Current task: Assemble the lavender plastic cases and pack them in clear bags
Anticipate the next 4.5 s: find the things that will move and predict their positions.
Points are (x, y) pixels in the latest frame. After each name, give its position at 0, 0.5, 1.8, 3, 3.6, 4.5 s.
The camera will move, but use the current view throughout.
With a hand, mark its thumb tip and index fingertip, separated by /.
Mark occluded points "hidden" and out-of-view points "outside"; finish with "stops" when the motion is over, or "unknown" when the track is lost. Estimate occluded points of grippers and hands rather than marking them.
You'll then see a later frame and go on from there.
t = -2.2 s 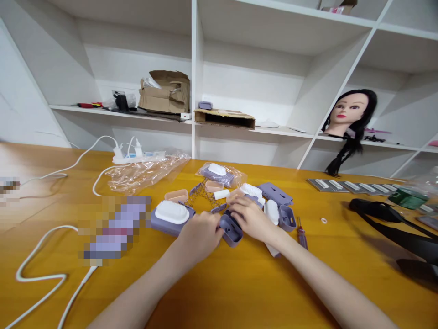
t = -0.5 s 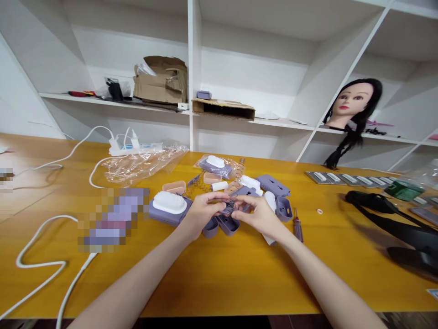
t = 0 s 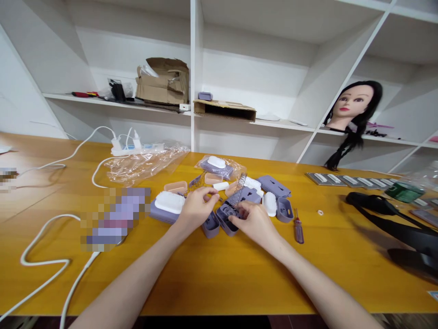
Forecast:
lavender plastic end cap: (228, 220) (229, 220) (234, 221) (233, 208) (229, 209) (231, 214)
metal coil spring: (238, 190) (250, 193) (270, 191) (263, 213) (242, 214) (254, 208)
left hand: (217, 196)/(220, 194) (227, 215)/(232, 195) (225, 227)/(232, 210) (230, 206)/(231, 199) (225, 205)/(227, 200) (226, 208)/(230, 205)
right hand: (232, 216)/(234, 217) (234, 214)/(233, 208) (241, 204)/(241, 197) (236, 215)/(232, 204) (237, 209)/(229, 201) (237, 215)/(234, 208)

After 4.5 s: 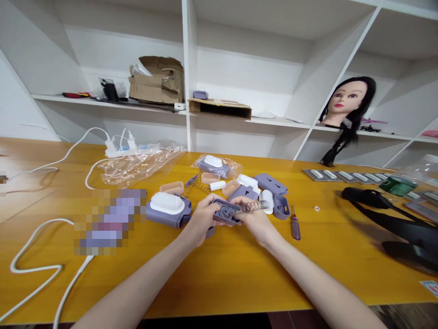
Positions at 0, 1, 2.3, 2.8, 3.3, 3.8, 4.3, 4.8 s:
lavender plastic end cap: (227, 213) (208, 194) (212, 201) (212, 207) (211, 206) (209, 206) (225, 219) (214, 202)
metal coil spring: (250, 207) (208, 174) (215, 172) (222, 178) (216, 176) (218, 176) (229, 189) (196, 174)
lavender slotted case body: (243, 195) (238, 204) (246, 191) (246, 192) (236, 198) (233, 202) (230, 195) (220, 183)
left hand: (222, 207)/(226, 204) (204, 185)/(209, 184) (204, 191)/(213, 193) (205, 194)/(211, 195) (204, 198)/(208, 196) (205, 191)/(207, 194) (221, 202)/(226, 204) (209, 189)/(219, 183)
right hand: (234, 214)/(231, 207) (248, 191)/(253, 194) (259, 180)/(264, 185) (260, 179)/(262, 180) (250, 190)/(248, 180) (242, 204)/(242, 178) (236, 206)/(237, 177) (230, 208)/(231, 186)

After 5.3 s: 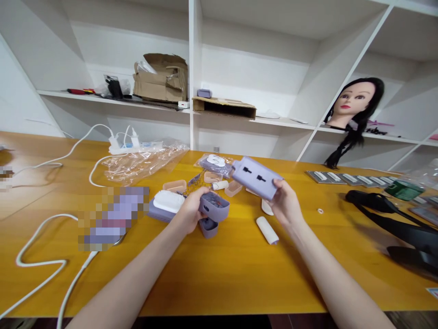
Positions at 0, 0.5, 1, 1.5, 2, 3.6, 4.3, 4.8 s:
lavender plastic end cap: (215, 207) (213, 217) (211, 219) (214, 220) (218, 204) (209, 193) (209, 202) (208, 203)
metal coil spring: (216, 174) (232, 189) (232, 202) hidden hidden hidden hidden hidden
lavender slotted case body: (257, 178) (281, 178) (270, 188) (247, 202) (253, 194) (245, 197) (244, 203) (243, 207)
left hand: (210, 189)/(216, 194) (215, 194)/(211, 204) (216, 197)/(206, 209) (220, 192)/(218, 206) (223, 196)/(222, 190) (221, 194)/(214, 181) (204, 187)/(213, 185) (202, 189)/(211, 186)
right hand: (272, 181)/(273, 179) (302, 171)/(306, 176) (285, 175)/(288, 180) (260, 185)/(256, 181) (270, 181)/(266, 177) (262, 186)/(260, 185) unknown

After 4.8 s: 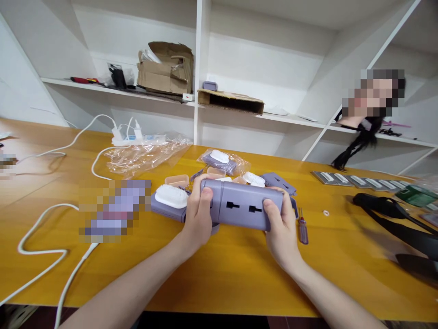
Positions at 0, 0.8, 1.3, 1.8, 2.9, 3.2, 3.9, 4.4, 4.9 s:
lavender plastic end cap: (213, 200) (213, 203) (215, 194) (208, 183) (210, 199) (212, 196) (208, 193) (219, 198) (230, 205)
lavender slotted case body: (249, 207) (250, 211) (252, 199) (241, 197) (241, 207) (244, 200) (240, 194) (255, 188) (270, 193)
left hand: (207, 185)/(216, 182) (209, 187)/(218, 182) (208, 174)/(218, 166) (206, 179)/(215, 169) (203, 176)/(218, 183) (212, 177)/(221, 179) (213, 178)/(216, 179) (225, 185)/(230, 184) (232, 193)/(238, 186)
right hand: (267, 198)/(266, 193) (268, 203)/(269, 195) (272, 195)/(270, 183) (244, 225)/(260, 189) (239, 227)/(245, 187) (245, 221)/(248, 181) (252, 221)/(257, 175) (277, 207)/(272, 165) (299, 214)/(282, 163)

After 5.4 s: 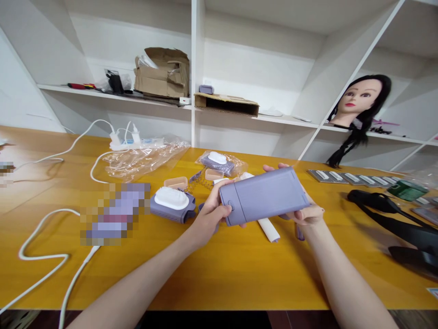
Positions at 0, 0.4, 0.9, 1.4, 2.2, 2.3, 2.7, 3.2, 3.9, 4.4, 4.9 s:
lavender plastic end cap: (231, 204) (237, 211) (223, 210) (229, 219) (234, 228) (235, 229) hidden hidden hidden hidden hidden
lavender slotted case body: (271, 194) (275, 196) (262, 206) (269, 210) (253, 204) (241, 193) (224, 192) (241, 201) stops
white ribbed roller: (269, 229) (269, 229) (269, 229) (269, 229) (269, 229) (269, 229) (267, 230) (280, 206) (270, 207) (274, 204) (270, 210)
left hand: (233, 206)/(233, 179) (232, 200)/(234, 186) (216, 191)/(226, 193) (220, 202)/(231, 196) (255, 234)/(247, 183) (249, 223)/(239, 183) (236, 214)/(220, 176) (237, 210)/(238, 180) (235, 214)/(242, 181) stops
right hand: (297, 213)/(280, 166) (315, 187)/(285, 161) (288, 207)/(283, 181) (299, 203)/(286, 176) (304, 205)/(260, 169) (286, 179)/(255, 181) (261, 219)/(258, 220) (277, 208)/(294, 187) (269, 202)/(275, 187) (274, 201)/(282, 186) (272, 206)/(275, 189)

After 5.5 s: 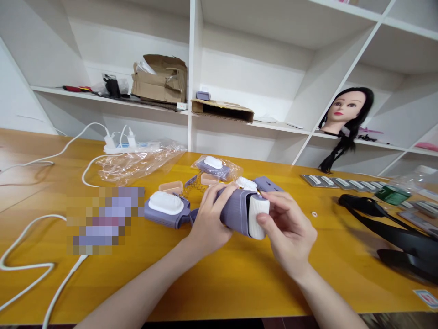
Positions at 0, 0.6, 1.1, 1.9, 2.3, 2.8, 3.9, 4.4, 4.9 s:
lavender plastic end cap: hidden hidden hidden (222, 197) hidden hidden (234, 232) (200, 203) (205, 219)
lavender slotted case body: (237, 210) (237, 216) (241, 217) (240, 225) (239, 215) (252, 213) (232, 199) (195, 171) (205, 185)
white ribbed roller: (258, 217) (255, 225) (260, 228) (259, 243) (254, 221) (279, 203) (230, 176) (188, 147) (201, 159)
left hand: (231, 219)/(239, 186) (230, 217)/(240, 192) (230, 218)/(242, 193) (234, 221)/(243, 205) (233, 222)/(239, 188) (257, 250)/(250, 188) (229, 198)/(231, 194) (186, 178)/(192, 175) (197, 181)/(204, 183)
right hand: (260, 210)/(263, 196) (252, 222)/(262, 204) (253, 229)/(282, 195) (249, 240)/(250, 210) (258, 213)/(249, 189) (291, 190)/(265, 182) (239, 200)/(236, 192) (245, 198)/(241, 197) (236, 204)/(229, 194)

